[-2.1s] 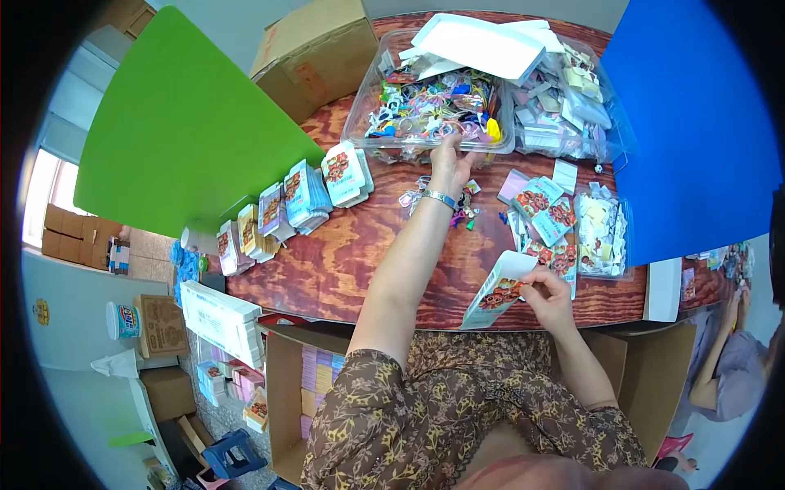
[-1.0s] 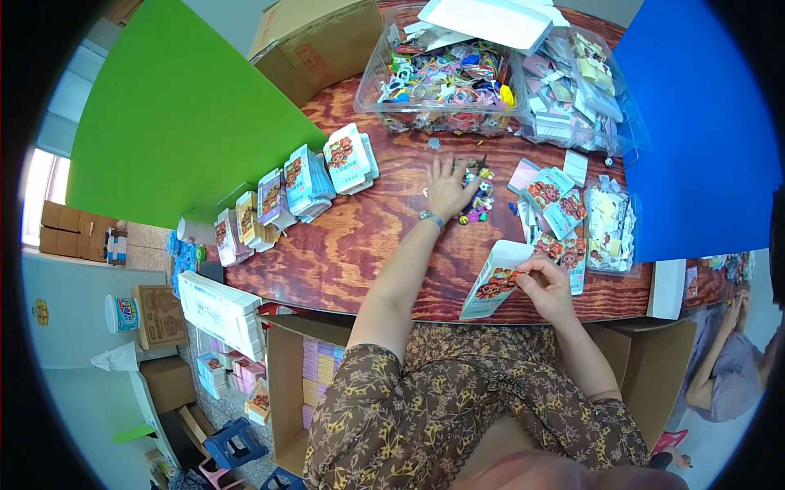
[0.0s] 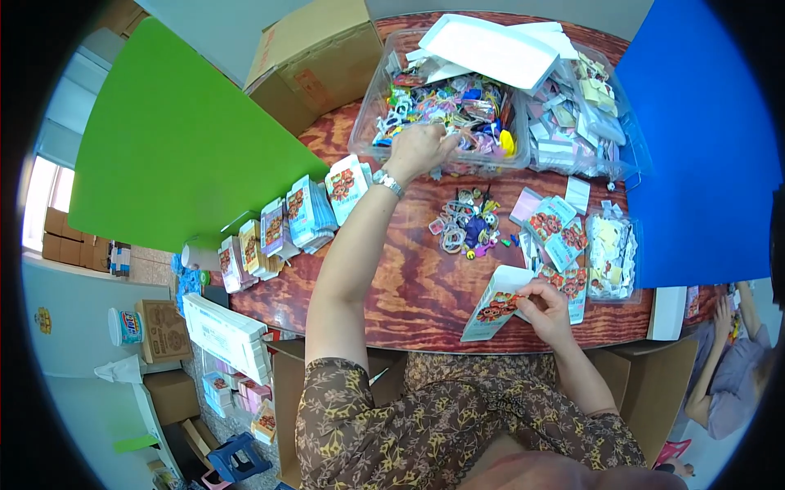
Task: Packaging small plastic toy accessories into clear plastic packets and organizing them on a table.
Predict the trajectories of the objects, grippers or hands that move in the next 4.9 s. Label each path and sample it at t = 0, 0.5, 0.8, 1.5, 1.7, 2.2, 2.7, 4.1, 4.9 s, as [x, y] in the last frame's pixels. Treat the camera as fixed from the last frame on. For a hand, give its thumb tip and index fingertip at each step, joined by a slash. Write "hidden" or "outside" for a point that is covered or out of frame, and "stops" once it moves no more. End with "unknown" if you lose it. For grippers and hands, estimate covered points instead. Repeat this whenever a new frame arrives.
teal cartoon-printed box: [494, 306] [507, 286] [509, 282] [506, 300] [500, 306] [501, 312] [489, 319] [489, 341] [488, 356]
tangled bunch of hair ties and toys: hidden hidden [470, 124] [427, 78] [428, 137] [456, 201] [448, 217] stops
left hand: [465, 151]/[445, 139] [463, 161]/[477, 120] [457, 149]/[468, 123] [420, 93]/[425, 69] [427, 149]/[432, 123] [450, 211]/[448, 198] [452, 189]/[453, 169] [484, 340]/[478, 316] [489, 350]/[479, 324]
right hand: [517, 302]/[518, 295] [528, 285]/[528, 277] [530, 280]/[531, 273] [530, 294]/[530, 288] [525, 299]/[525, 292] [524, 308]/[525, 300] [514, 312]/[513, 305] [508, 328]/[507, 318] [511, 332]/[506, 328]

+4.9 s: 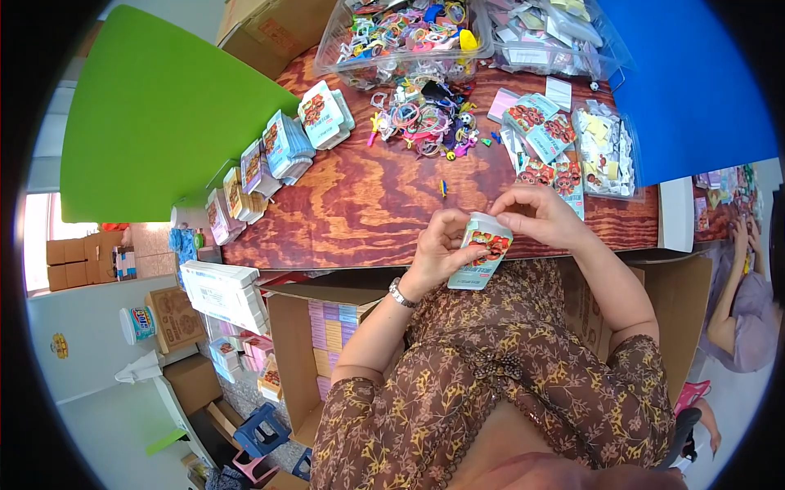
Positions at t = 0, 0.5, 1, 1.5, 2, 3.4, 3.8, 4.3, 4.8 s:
teal cartoon-printed box: [480, 254] [480, 250] [477, 247] [482, 250] [517, 164] [514, 165] [509, 143] [515, 138] [508, 158]
left hand: [481, 248]/[466, 218] [483, 244]/[462, 213] [484, 235]/[463, 203] [480, 232]/[469, 212] [407, 364]/[408, 363] [423, 459]/[422, 461] [423, 403]/[420, 405] [402, 361]/[396, 361] [397, 191]/[389, 188]
right hand: [501, 219]/[495, 217] [495, 225]/[489, 215] [501, 226]/[488, 214] [498, 230]/[485, 211] [541, 139]/[536, 123] [533, 138]/[526, 122] [527, 124]/[522, 107] [529, 115]/[523, 101] [520, 134]/[514, 124]

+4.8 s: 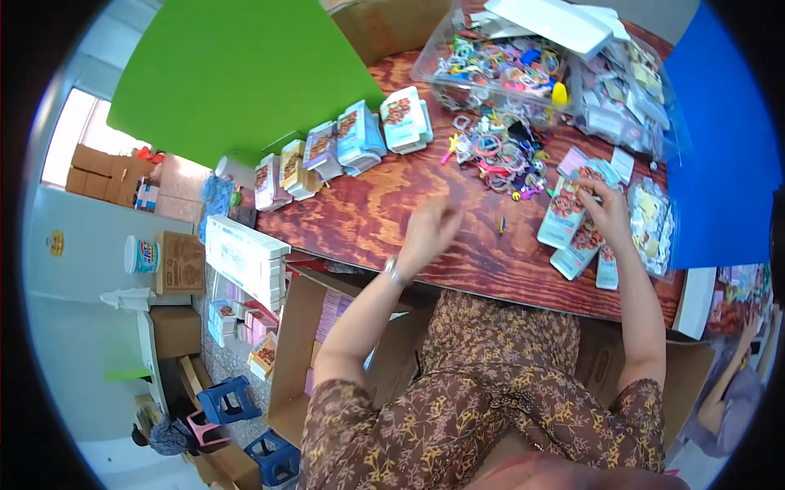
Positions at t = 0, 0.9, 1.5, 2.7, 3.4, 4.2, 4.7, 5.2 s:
teal cartoon-printed box: [401, 118] [403, 110] [504, 205] [520, 227] [554, 191] [545, 192] stops
left hand: [458, 216]/[449, 211] [430, 131]/[371, 105] [510, 233]/[490, 184] [518, 252]/[507, 202] [558, 220]/[560, 176] [545, 208]/[557, 220] [520, 277]/[527, 274] [508, 252]/[507, 243]
right hand: [581, 194]/[578, 183] [526, 214]/[524, 184] [514, 230]/[513, 213] [539, 243]/[541, 225] [656, 256]/[656, 255] [624, 255]/[626, 252] [578, 286]/[577, 268] [566, 300]/[561, 291]

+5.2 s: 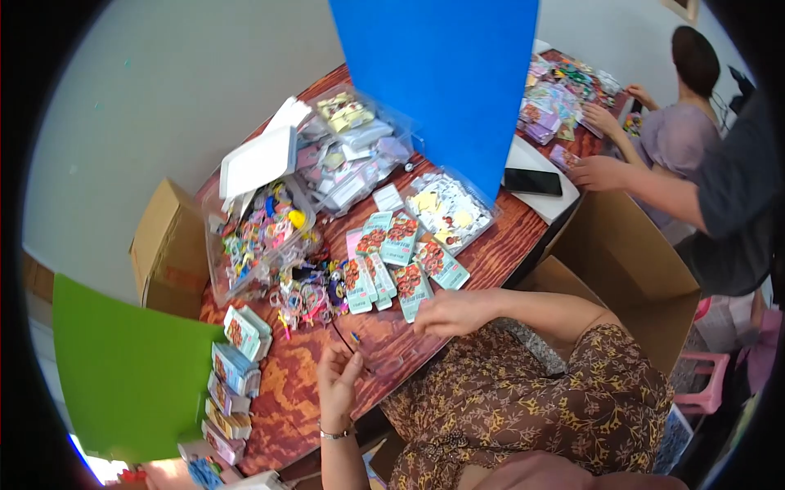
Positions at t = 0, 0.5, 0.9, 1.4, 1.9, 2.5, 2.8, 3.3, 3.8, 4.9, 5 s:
teal cartoon-printed box: [379, 278] [379, 278] [379, 278] [379, 278] [379, 278] [379, 278] [379, 278] [379, 278] [379, 278] [387, 295] [388, 293]
teal cartoon-printed box: [357, 285] [357, 285] [357, 285] [357, 285] [357, 285] [357, 285] [357, 285] [357, 293] [364, 332] [355, 345] [355, 345]
teal cartoon-printed box: [400, 239] [400, 239] [400, 239] [400, 239] [400, 239] [400, 239] [400, 239] [400, 239] [400, 239] [400, 239] [412, 274]
thin-framed eyeglasses: [383, 349] [347, 397] [363, 457] outside hidden hidden hidden hidden hidden hidden hidden
bunch of pastel card packets: hidden hidden hidden hidden hidden [355, 241] [355, 241] [355, 241] [355, 241] [373, 241] [372, 241]
left hand: [358, 354]/[351, 350] [311, 450]/[278, 460] outside outside outside [307, 415]/[296, 415] [363, 361]/[363, 360] [396, 349]/[393, 345] [391, 335]/[333, 328] [418, 315]/[396, 289] [433, 301]/[415, 270]
right hand: [430, 334]/[422, 332] [434, 349]/[434, 335] [462, 415]/[479, 418] [549, 448]/[560, 467] [528, 461]/[462, 466] [399, 253]/[381, 250] [391, 275]/[371, 276] [372, 288]/[351, 281] [362, 268]/[352, 249] [411, 244]/[391, 241] [419, 247]/[391, 245]

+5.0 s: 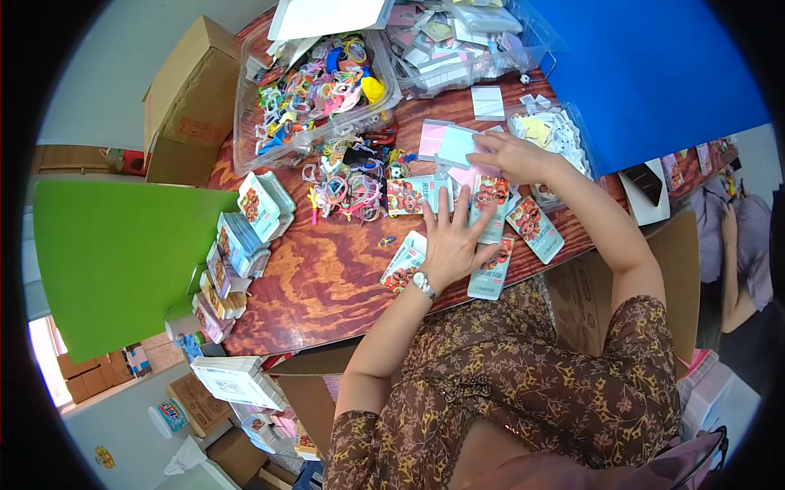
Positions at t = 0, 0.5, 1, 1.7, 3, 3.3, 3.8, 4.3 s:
teal cartoon-printed box: [459, 227] [446, 218] [435, 210] [462, 222] stops
teal cartoon-printed box: [405, 263] [405, 263] [405, 263] [405, 263] [427, 280] [428, 279] [411, 263] [410, 259]
teal cartoon-printed box: [488, 208] [475, 220] [477, 211] [499, 189] stops
pink card packet: hidden hidden hidden hidden [446, 138] [446, 138] [452, 126] [456, 119]
bunch of pastel card packets: [450, 145] [456, 146] [453, 138] [445, 123] stops
left hand: [496, 247]/[493, 205] [477, 263]/[480, 228] [477, 262]/[479, 231] [473, 238]/[468, 207] [440, 294]/[407, 253] [447, 291]/[416, 249] [431, 276]/[392, 256] [429, 274]/[386, 252]
right hand: [500, 173]/[471, 158] [512, 219]/[456, 176] [479, 174]/[442, 132] [498, 177]/[484, 162] [441, 290]/[401, 258] [445, 291]/[408, 257] [450, 132]/[470, 104] [449, 134]/[480, 110]

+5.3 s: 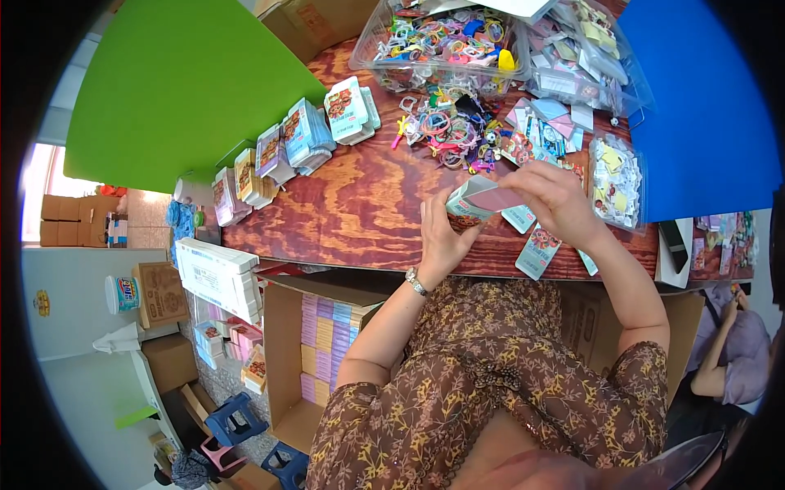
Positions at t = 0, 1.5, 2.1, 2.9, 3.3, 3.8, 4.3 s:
teal cartoon-printed box: [470, 205] [483, 220] [490, 226] [493, 225] [494, 225] [520, 210] [509, 216]
small white accessory packet: hidden hidden hidden [609, 183] [626, 182] [584, 186] hidden
left hand: [477, 221]/[451, 185] [485, 241]/[467, 200] [489, 248]/[475, 204] [493, 249]/[479, 205] [492, 248]/[478, 203] [520, 237]/[503, 196] [516, 239]/[498, 194]
right hand: [519, 188]/[508, 180] [604, 177]/[604, 163] [618, 190]/[617, 180] [607, 182]/[615, 181] [622, 183]/[628, 183] [584, 191]/[588, 176] [523, 220]/[519, 198]

